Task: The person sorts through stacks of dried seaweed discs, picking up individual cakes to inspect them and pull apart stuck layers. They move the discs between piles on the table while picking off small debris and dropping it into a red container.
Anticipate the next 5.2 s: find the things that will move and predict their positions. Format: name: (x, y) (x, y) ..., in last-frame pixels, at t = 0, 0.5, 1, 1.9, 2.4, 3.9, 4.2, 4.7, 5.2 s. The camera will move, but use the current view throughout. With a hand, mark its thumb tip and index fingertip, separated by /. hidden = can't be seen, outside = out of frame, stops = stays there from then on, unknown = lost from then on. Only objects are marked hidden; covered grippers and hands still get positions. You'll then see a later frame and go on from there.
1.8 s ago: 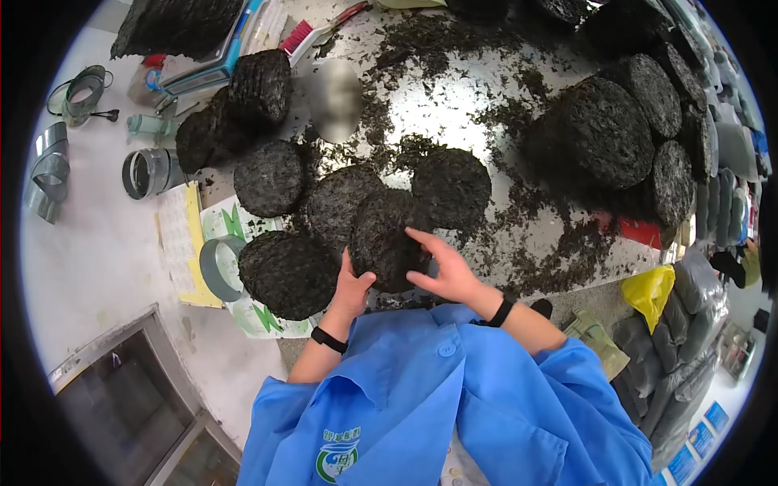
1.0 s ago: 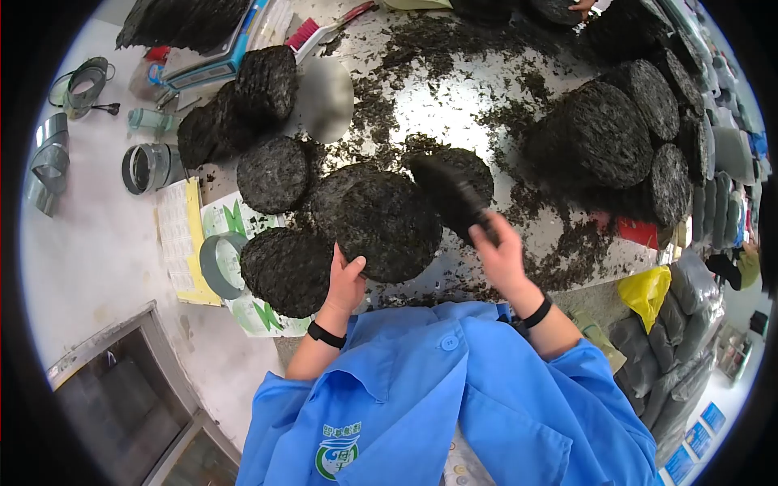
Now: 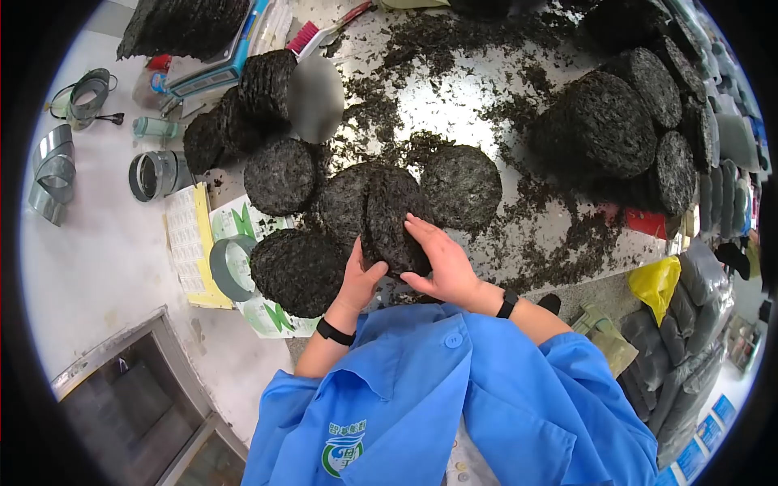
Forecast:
dried seaweed disc: (399, 221) (440, 200) (411, 137) stops
dried seaweed disc: hidden (391, 231) (387, 234) (425, 181) (466, 161) hidden hidden hidden hidden
dried seaweed disc: hidden hidden hidden (390, 226) (394, 228) (465, 158) (465, 158) (465, 158) hidden
dried seaweed disc: (345, 204) (345, 204) (345, 204) (345, 204) (345, 204) (377, 219) (390, 218) (398, 220) (454, 164)
left hand: (385, 265)/(373, 227) (362, 261)/(368, 236) (364, 266)/(369, 238) (375, 262)/(366, 226) (366, 261)/(369, 225) (358, 221)/(341, 214) (382, 246)/(368, 214) (376, 247)/(373, 212) (363, 265)/(360, 226)
right hand: (403, 280)/(409, 223) (459, 243)/(457, 213) (409, 260)/(430, 213) (461, 208)/(458, 190) (416, 288)/(400, 238) (414, 265)/(410, 207) (394, 279)/(395, 210) (404, 276)/(401, 218) (467, 198)/(490, 158)

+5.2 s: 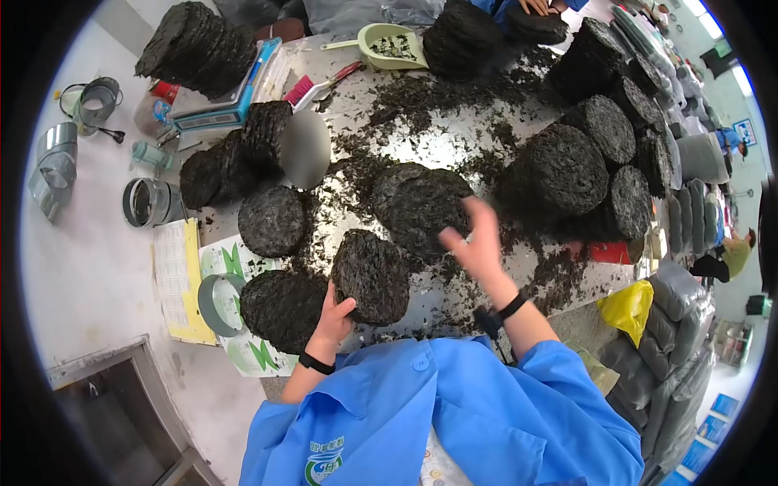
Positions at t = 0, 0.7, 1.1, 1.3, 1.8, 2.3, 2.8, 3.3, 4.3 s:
dried seaweed disc: (371, 277) (361, 272) (431, 219) (434, 215) (434, 215) hidden hidden hidden hidden
dried seaweed disc: (286, 311) (286, 311) (294, 309) (293, 310) (365, 295) (439, 236) (441, 247) (441, 247) hidden
dried seaweed disc: hidden hidden hidden hidden hidden (355, 302) (377, 296) (426, 236) hidden
dried seaweed disc: hidden hidden hidden hidden hidden hidden hidden (381, 284) (415, 245)
left hand: (354, 299)/(350, 267) (333, 285)/(333, 268) (291, 301)/(268, 287) (298, 315)/(252, 305) (340, 302)/(327, 290) (331, 319)/(325, 298) (335, 326)/(340, 297) (349, 316)/(343, 293) (336, 293)/(336, 276)
right hand: (443, 241)/(462, 206) (454, 244)/(471, 211) (454, 233)/(462, 220) (460, 221)/(477, 202) (388, 333)/(370, 282) (483, 227)/(476, 223) (382, 354)/(362, 301) (452, 255)/(455, 236) (471, 245)/(460, 238)

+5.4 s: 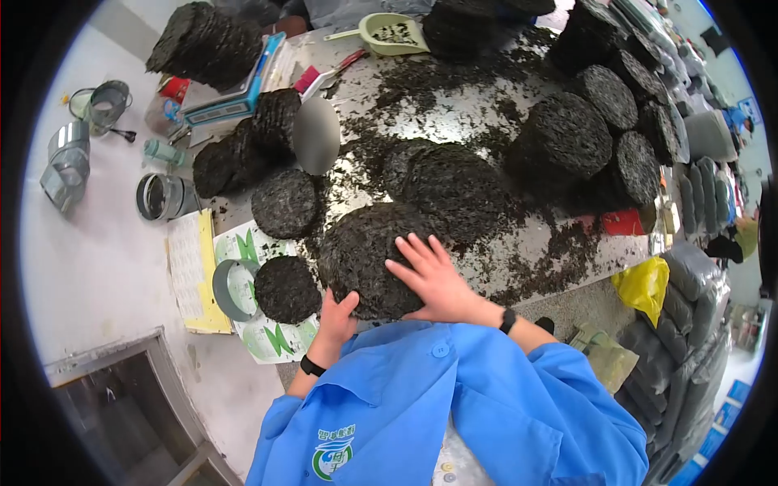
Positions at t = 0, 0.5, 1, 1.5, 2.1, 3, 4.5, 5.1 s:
dried seaweed disc: (379, 260) (498, 156) (454, 183) (454, 183) (454, 183) hidden hidden hidden
dried seaweed disc: hidden (354, 258) (368, 249) (352, 269) (367, 265) (453, 170) hidden hidden
dried seaweed disc: (287, 289) (287, 289) (287, 289) (287, 289) (287, 289) (411, 221) (458, 177) (458, 177)
dried seaweed disc: (286, 203) (286, 203) (286, 203) (286, 203) (286, 203) (286, 203) (362, 268) (423, 262)
left hand: (352, 291)/(348, 267) (334, 280)/(330, 263) (350, 267)/(349, 256) (350, 274)/(318, 259) (326, 274)/(337, 276) (319, 240)/(315, 230) (332, 302)/(330, 272) (341, 281)/(336, 267)
right hand: (414, 305)/(399, 255) (533, 179)/(527, 173) (476, 233)/(494, 195) (486, 195)/(503, 169) (403, 272)/(384, 259) (426, 242)/(429, 224) (488, 192)/(510, 164) (459, 282)/(450, 258)

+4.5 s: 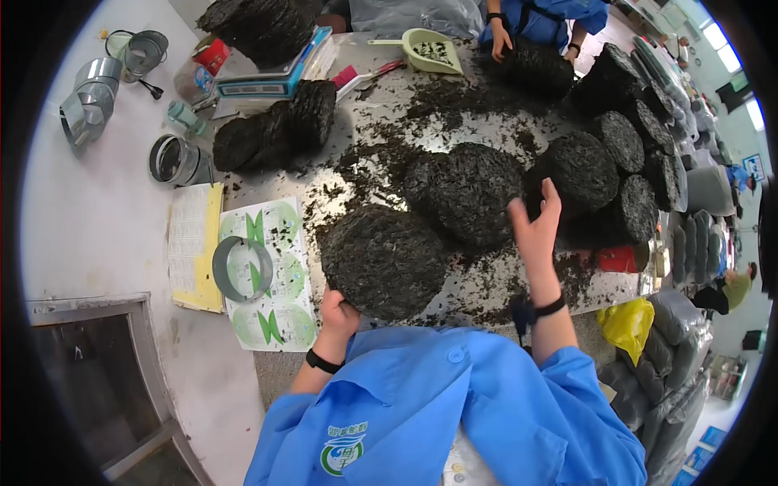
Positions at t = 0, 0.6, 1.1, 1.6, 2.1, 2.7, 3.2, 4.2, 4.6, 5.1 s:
dried seaweed disc: (383, 261) (449, 258) (576, 282) (626, 325) (644, 314) (633, 309) (637, 325) (658, 213) (642, 209) (642, 209)
dried seaweed disc: hidden hidden hidden hidden hidden hidden hidden (561, 281) (591, 269) (572, 246)
left hand: (345, 291)/(348, 261) (375, 264)/(374, 249) (580, 295)/(586, 291) (663, 267)/(664, 264) (638, 332)/(643, 329) (631, 326)/(637, 325) (655, 269)/(654, 265) (576, 268)/(571, 268) (584, 268)/(581, 261) (532, 293)/(520, 268)
right hand: (512, 206)/(533, 186) (480, 282)/(471, 261) (577, 317)/(581, 295) (631, 341)/(629, 332) (642, 332)/(642, 325) (637, 327)/(636, 324) (642, 344)/(640, 337) (678, 234)/(673, 228) (619, 305)/(632, 265) (596, 277)/(600, 249)

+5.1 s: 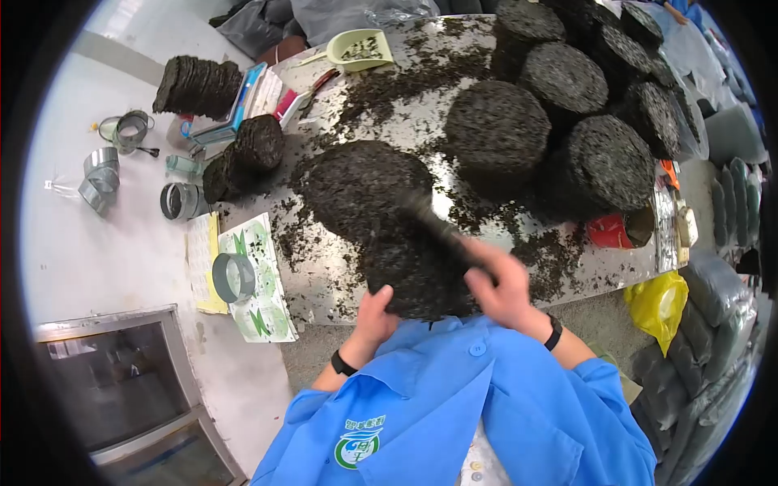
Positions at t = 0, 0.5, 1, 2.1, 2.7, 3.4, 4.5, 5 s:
dried seaweed disc: (440, 233) (330, 183) hidden hidden hidden hidden hidden hidden
dried seaweed disc: (411, 275) (298, 264) (355, 183) (369, 178) stops
stack of dried seaweed discs: (243, 158) (243, 158) (243, 158) (249, 163) (271, 246) (278, 275) (329, 262) (329, 262)
dried seaweed disc: hidden hidden hidden hidden hidden hidden (278, 279) (386, 294)
left hand: (388, 292)/(394, 262) (251, 284)/(261, 268) (259, 271)/(282, 263) (220, 182)/(226, 182) (219, 256)/(214, 242) (220, 300)/(227, 280) (294, 283)/(300, 261) (346, 307)/(351, 281)
right hand: (468, 274)/(470, 234) (373, 189)/(387, 156) (360, 188)/(381, 157) (247, 154)/(264, 139) (325, 245)/(325, 250) (334, 265)/(354, 248) (310, 258)/(314, 258) (649, 227)/(651, 228)

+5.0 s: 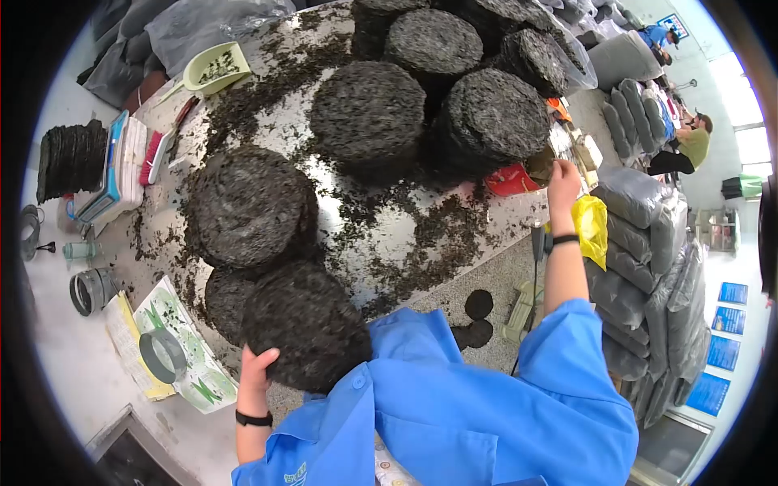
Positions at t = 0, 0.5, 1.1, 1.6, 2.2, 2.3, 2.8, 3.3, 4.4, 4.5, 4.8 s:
dried seaweed disc: (306, 326) (356, 271) (417, 227) (436, 220) (436, 220) (436, 220) hidden hidden hidden hidden hidden
dried seaweed disc: hidden hidden (361, 271) (363, 276) (387, 267) (392, 265) (434, 214) hidden hidden hidden hidden
dried seaweed disc: hidden hidden hidden hidden (375, 268) (380, 266) (355, 271) (435, 232) (433, 213) stops
dried seaweed disc: hidden hidden hidden hidden (346, 250) (346, 250) (347, 256) (348, 260) (382, 257) (384, 255) (391, 260)
left hand: (274, 352)/(268, 322) (333, 287)/(319, 280) (356, 301)/(327, 290) (350, 292)/(336, 279) (389, 301)/(366, 271) (396, 298)/(371, 265) (327, 291)/(318, 281) (341, 278)/(309, 272) (394, 300)/(360, 261) (401, 301)/(360, 259) (387, 304)/(373, 258)
right hand: (554, 165)/(556, 166) (385, 319)/(368, 276) (429, 264)/(445, 233) (381, 251)/(388, 234) (387, 321)/(388, 263) (394, 314)/(395, 260) (450, 264)/(454, 233) (456, 239)/(458, 228) (394, 306)/(389, 265) (393, 303)/(389, 264) (390, 316)/(394, 263)

